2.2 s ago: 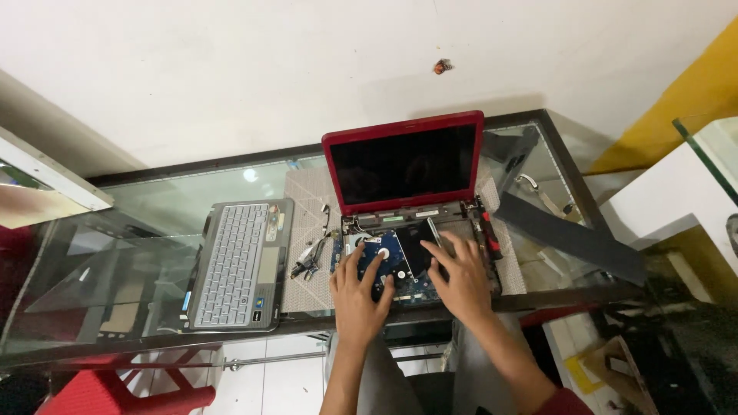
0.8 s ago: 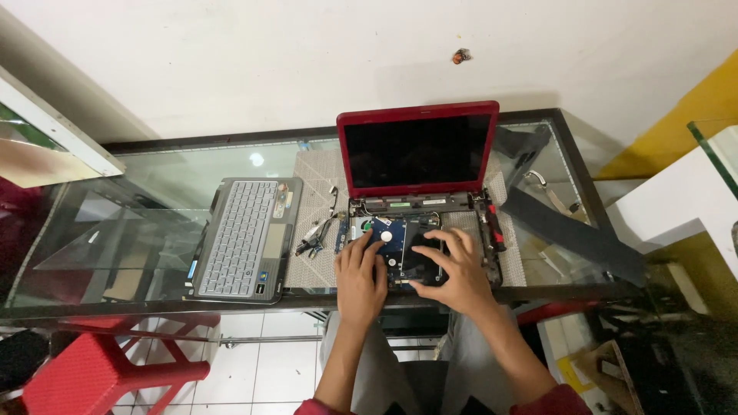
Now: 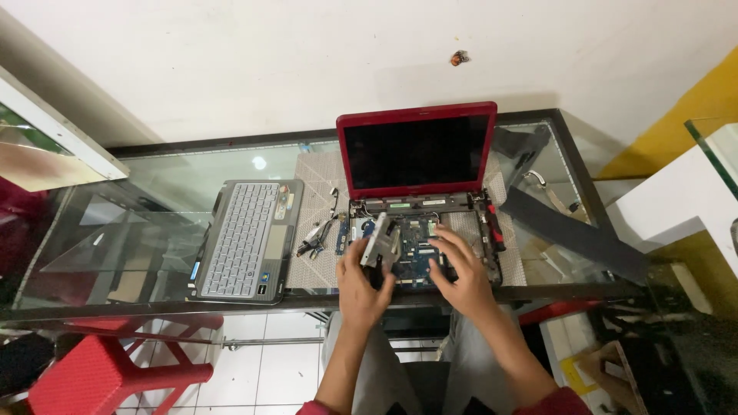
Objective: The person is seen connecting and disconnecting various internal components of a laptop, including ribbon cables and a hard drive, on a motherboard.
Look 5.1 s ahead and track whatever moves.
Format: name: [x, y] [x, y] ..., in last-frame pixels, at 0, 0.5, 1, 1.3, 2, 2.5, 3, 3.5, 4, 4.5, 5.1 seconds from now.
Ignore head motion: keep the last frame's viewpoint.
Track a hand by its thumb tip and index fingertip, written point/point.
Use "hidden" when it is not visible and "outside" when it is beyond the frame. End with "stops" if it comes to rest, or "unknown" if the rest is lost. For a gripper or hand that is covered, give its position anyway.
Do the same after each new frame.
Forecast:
laptop hard drive with foil cover flap: [379, 242] [383, 244] [384, 244] [381, 240] [411, 241] [414, 245] [416, 244] [416, 245] stops
left hand: [383, 271]/[359, 241] [403, 266]/[380, 243] [403, 264]/[373, 242] [385, 257]/[371, 245] [392, 257]/[401, 255] [405, 266]/[397, 243] [406, 276]/[397, 242] [405, 282]/[396, 241] [404, 277]/[393, 240] [400, 267]/[390, 241] [401, 263]/[399, 245]
right hand: [431, 259]/[429, 238] [431, 256]/[423, 252] [432, 256]/[424, 253] [432, 256]/[424, 254] [424, 266]/[422, 247] [429, 261]/[430, 266] [436, 253]/[433, 265] [436, 253]/[433, 261] [431, 256]/[432, 261] [511, 225]/[522, 199] [507, 214]/[511, 202]

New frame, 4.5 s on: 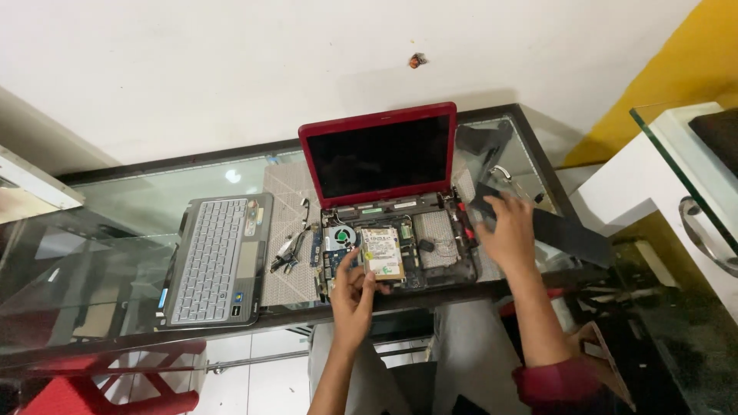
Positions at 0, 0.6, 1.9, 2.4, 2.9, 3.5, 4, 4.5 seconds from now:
long dark cloth strip: [547, 227] [525, 226] [440, 240] [441, 256] [461, 275] [458, 288] [456, 265] [459, 297]
left hand: [372, 275]/[359, 250] [372, 272]/[369, 253] [388, 285]/[361, 259] [385, 285]/[360, 263] [387, 282]/[359, 264] [386, 282]/[357, 265] [386, 282]/[356, 265] [384, 284]/[352, 258]
right hand: [479, 222]/[487, 196] [472, 212]/[475, 200] [378, 239]/[373, 238] [376, 262]/[375, 261] [396, 272]/[393, 265] [397, 282]/[398, 279] [392, 239]/[392, 234] [399, 277]/[397, 269]

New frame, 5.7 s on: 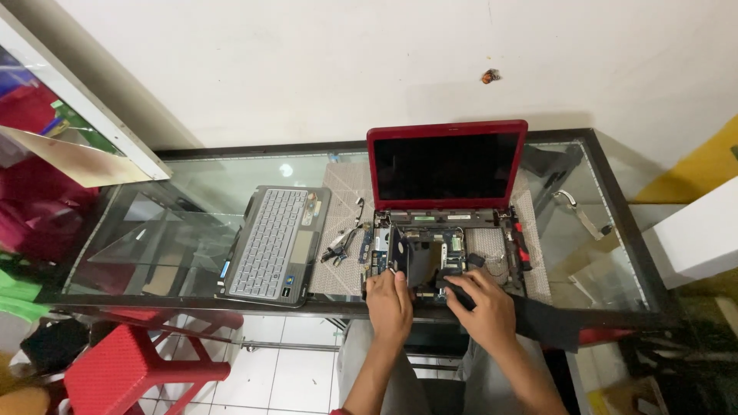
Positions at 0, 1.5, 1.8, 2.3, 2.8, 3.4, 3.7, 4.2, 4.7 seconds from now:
laptop hard drive with foil cover flap: [399, 255] [386, 257] stops
long dark cloth strip: [521, 315] [522, 316] [520, 315] [486, 268] [486, 263] [505, 274] [505, 264] [503, 258] [494, 261]
left hand: [398, 276]/[404, 293] [396, 277]/[386, 290] [418, 291]/[415, 269] [414, 295]/[415, 281] [415, 296]/[410, 285] [417, 297]/[419, 280] stops
right hand: [448, 290]/[447, 279] [447, 290]/[445, 283] [446, 290]/[444, 278] [415, 252]/[413, 241] [415, 250]/[415, 242] [436, 273]/[434, 267] [436, 250]/[438, 241] [435, 247]/[437, 239] [425, 256]/[426, 251]

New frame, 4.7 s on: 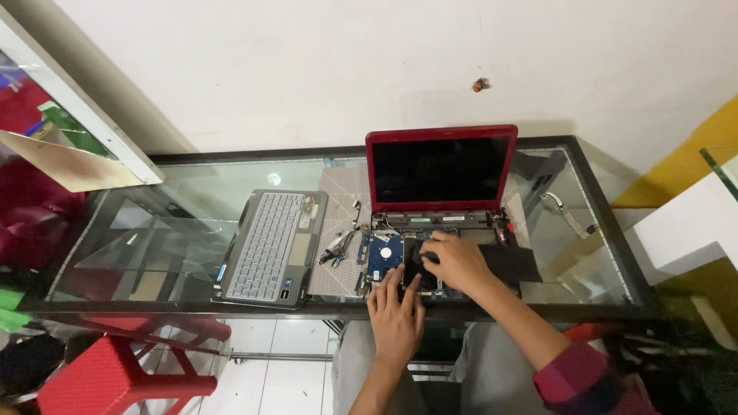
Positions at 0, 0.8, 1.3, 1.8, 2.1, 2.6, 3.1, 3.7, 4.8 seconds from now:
long dark cloth strip: [489, 262] [483, 264] [505, 279] [497, 279] [492, 278] [505, 281] [509, 270] [517, 279] [539, 307]
left hand: [417, 296]/[418, 275] [416, 295]/[401, 267] [406, 283]/[406, 264] [411, 270]/[411, 266] [410, 265]/[412, 263] [409, 265]/[411, 266] [420, 277]/[413, 267] [418, 278]/[412, 267] [436, 291]/[413, 267]
right hand: [422, 257]/[423, 253] [414, 253]/[415, 244] [436, 270]/[437, 262] [429, 272]/[429, 262] [420, 286]/[417, 278] [436, 272]/[435, 266] [438, 260]/[437, 256] [449, 272]/[445, 269] [467, 282]/[466, 275]

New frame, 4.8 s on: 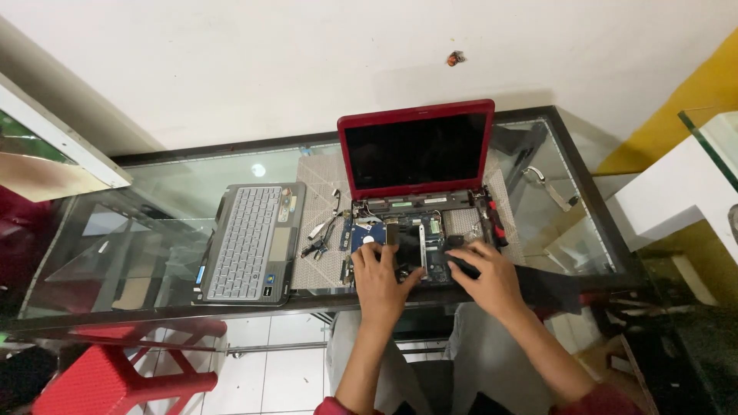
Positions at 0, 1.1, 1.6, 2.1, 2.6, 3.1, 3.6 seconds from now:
long dark cloth strip: [522, 284] [515, 268] [494, 236] [492, 237] [478, 236] [453, 227] [453, 233]
left hand: [420, 274]/[395, 252] [413, 268]/[423, 258] [413, 269]/[422, 259] [413, 268]/[421, 261] [410, 269]/[414, 264] [369, 264]/[345, 250] [376, 265]/[353, 256]
right hand: [450, 263]/[449, 256] [441, 251]/[440, 248] [424, 234]/[425, 231] [424, 232]/[422, 229] [410, 237]/[409, 233] [383, 240]/[378, 230] [384, 248]/[379, 240]

